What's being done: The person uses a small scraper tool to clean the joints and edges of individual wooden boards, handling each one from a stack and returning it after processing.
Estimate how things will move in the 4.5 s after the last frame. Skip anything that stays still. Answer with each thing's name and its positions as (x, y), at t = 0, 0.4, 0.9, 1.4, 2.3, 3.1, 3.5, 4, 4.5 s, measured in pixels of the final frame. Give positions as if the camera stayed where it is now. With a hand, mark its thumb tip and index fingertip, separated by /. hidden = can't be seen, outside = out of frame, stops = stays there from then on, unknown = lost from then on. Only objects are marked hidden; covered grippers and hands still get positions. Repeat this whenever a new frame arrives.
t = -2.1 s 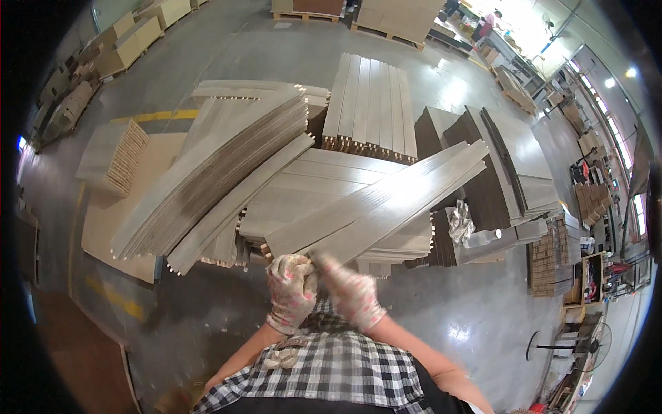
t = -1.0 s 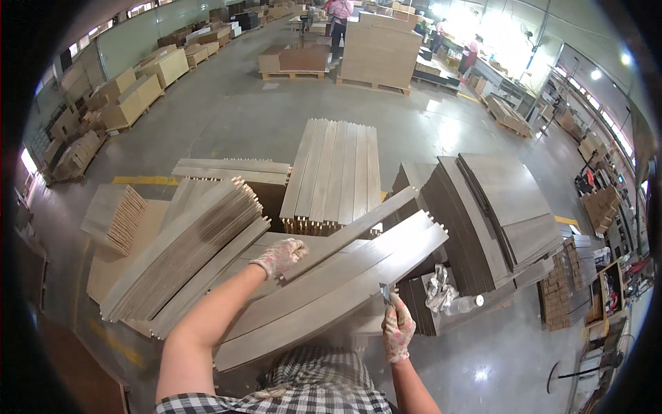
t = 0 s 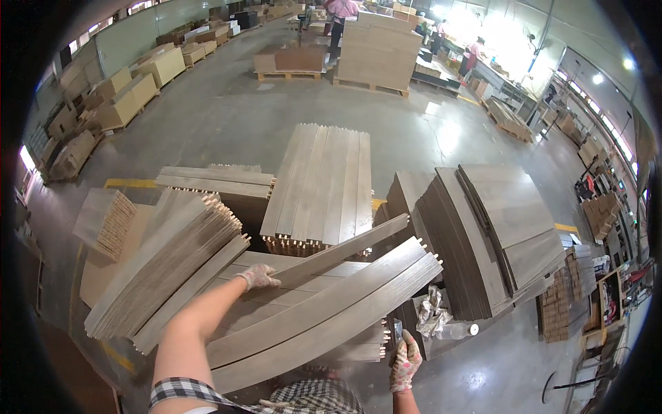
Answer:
small metal scraper: (398, 330) (415, 314) (389, 289) (378, 294) (322, 360) (266, 373) (294, 388) (297, 388) (281, 386)
long gray doweled board: (316, 264) (285, 260) (294, 352) (291, 334) (247, 363) (171, 307) (187, 298) (193, 295) (194, 291)
left hand: (280, 284)/(274, 278) (228, 300)/(227, 290) (207, 402)/(211, 378) (208, 403)/(214, 390) (200, 397)/(195, 361) (177, 329)/(164, 305) (188, 314)/(177, 294) (202, 315)/(202, 310) (199, 317)/(199, 309)
right hand: (401, 341)/(402, 333) (411, 327)/(415, 314) (408, 306)/(405, 292) (394, 313)/(393, 295) (322, 357)/(317, 341) (275, 377)/(283, 387) (301, 393)/(303, 397) (307, 393)/(307, 393) (282, 397)/(284, 396)

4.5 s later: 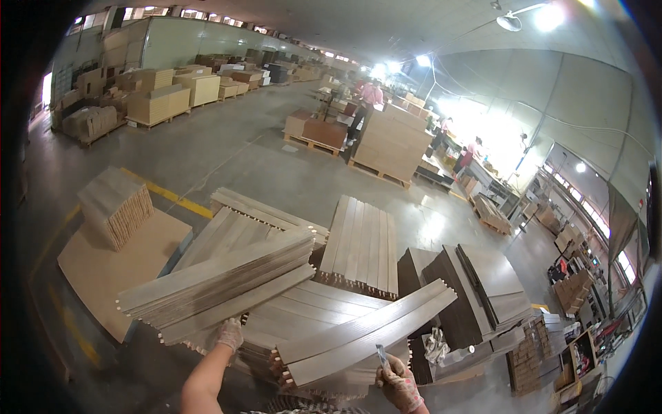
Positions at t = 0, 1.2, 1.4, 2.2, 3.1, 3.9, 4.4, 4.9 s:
small metal scraper: (382, 355) hidden hidden (384, 338) (441, 293) (387, 326) (298, 371) (315, 361)
left hand: (235, 330)/(235, 323) (283, 339)/(290, 332) (308, 345)/(317, 336) (333, 371)/(325, 340) (337, 373)/(320, 348) (306, 384)/(295, 361) (293, 389)/(270, 359) (234, 372)/(213, 350)

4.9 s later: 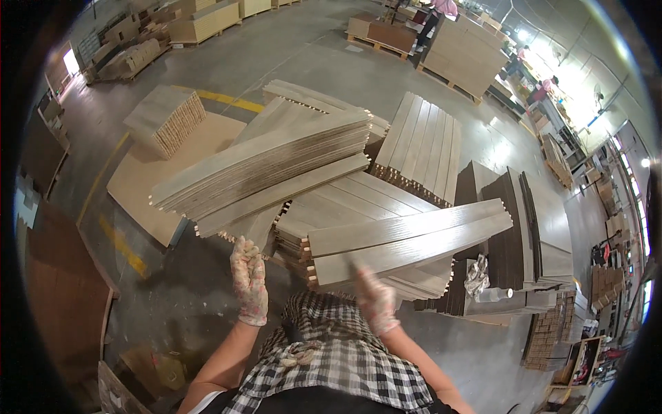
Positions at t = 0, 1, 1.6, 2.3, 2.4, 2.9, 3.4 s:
small metal scraper: (353, 262) (512, 217) (476, 228) (462, 233) (429, 241) (508, 223) (506, 257)
long gray doweled board: (416, 250) (448, 241) (438, 243) (434, 243) (434, 245) (432, 243) (449, 229)
left hand: (261, 263)/(244, 238) (392, 270)/(400, 237) (384, 274)/(391, 242) (387, 273)/(395, 241) (384, 273)/(390, 242) (387, 271)/(391, 235) (382, 272)/(390, 253)
right hand: (351, 289)/(336, 274) (514, 224)/(515, 221) (483, 239)/(484, 231) (470, 254)/(469, 237) (448, 261)/(444, 242) (514, 233)/(514, 227) (507, 265)/(505, 259)

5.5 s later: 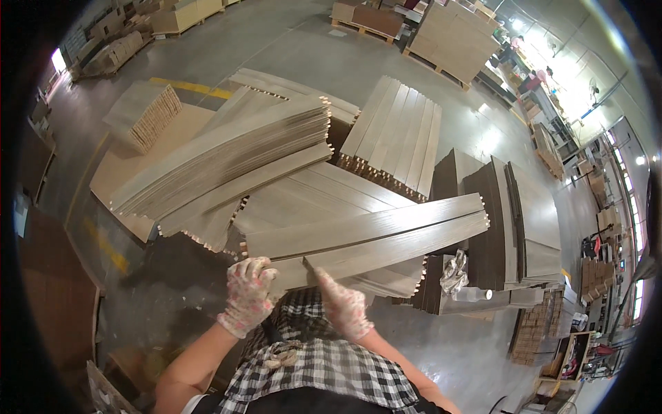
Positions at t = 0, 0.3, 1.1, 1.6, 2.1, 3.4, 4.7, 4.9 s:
small metal scraper: (309, 266) (322, 263) (268, 273) (291, 264) (408, 233) (446, 186) (471, 242) (459, 259)
long gray doweled board: (374, 254) (360, 257) (351, 257) (365, 257) (380, 250) (372, 251) (230, 199) (238, 194)
left hand: (278, 295)/(273, 274) (260, 296)/(247, 275) (228, 280)/(230, 275) (207, 270)/(210, 259) (337, 272)/(343, 256) (232, 273)/(205, 250) (227, 222)/(219, 192) (232, 215)/(227, 189)
right hand: (366, 270)/(361, 256) (342, 277)/(343, 265) (280, 293)/(273, 272) (316, 288)/(309, 264) (416, 255)/(415, 237) (450, 201)/(450, 190) (475, 255)/(475, 246) (462, 277)/(463, 268)

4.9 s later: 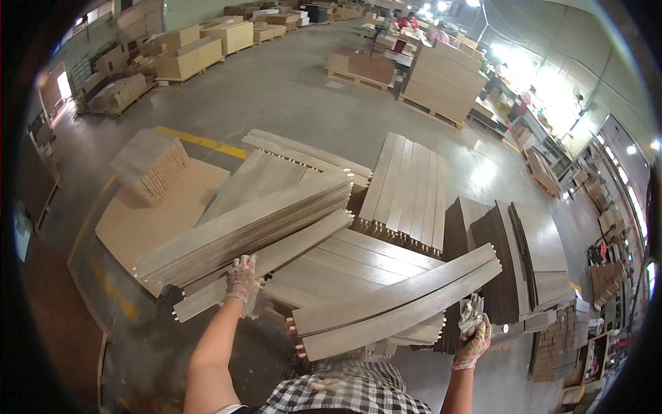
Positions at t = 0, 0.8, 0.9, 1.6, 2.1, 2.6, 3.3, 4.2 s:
small metal scraper: (480, 306) (452, 327) (448, 328) (438, 333) (449, 304) (511, 259) (507, 242) (475, 271)
long gray doweled board: (405, 316) (405, 316) (405, 316) (405, 316) (405, 316) (405, 316) (411, 297) (405, 303)
left hand: (261, 281)/(255, 256) (250, 258)/(253, 250) (249, 258)/(254, 248) (261, 270)/(261, 244) (306, 282)/(306, 265) (312, 319)/(300, 298) (295, 346)/(270, 310) (294, 362)/(294, 325)
right hand: (484, 322)/(484, 314) (457, 337)/(456, 331) (455, 338)/(453, 332) (445, 342)/(444, 336) (447, 323)/(448, 312) (508, 260)/(508, 257) (507, 244)/(505, 244) (473, 287)/(473, 276)

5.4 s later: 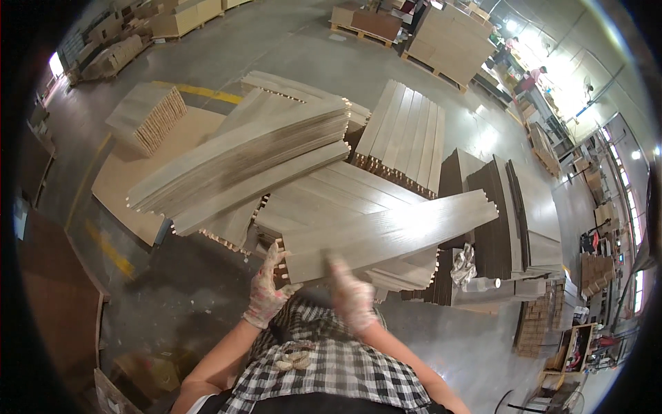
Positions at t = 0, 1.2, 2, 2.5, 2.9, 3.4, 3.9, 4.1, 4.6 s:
small metal scraper: (327, 258) (335, 247) (315, 246) (439, 215) (499, 213) (459, 226) (458, 215) (495, 212) (466, 222)
long gray doweled board: (391, 241) (390, 246) (406, 238) (415, 232) (433, 212) (428, 233) (425, 235) (421, 236) (412, 238)
left hand: (304, 286)/(279, 245) (272, 265)/(280, 264) (300, 256)/(298, 240) (386, 258)/(380, 222) (378, 254)/(381, 223) (368, 267)/(381, 235) (377, 267)/(388, 232) (379, 266)/(390, 230) (361, 273)/(361, 229)
right hand: (351, 274)/(346, 252) (340, 270)/(339, 249) (344, 274)/(338, 247) (441, 236)/(443, 215) (501, 221)/(501, 217) (463, 246)/(470, 230) (474, 230)/(480, 217) (490, 222)/(493, 212) (456, 244)/(463, 226)

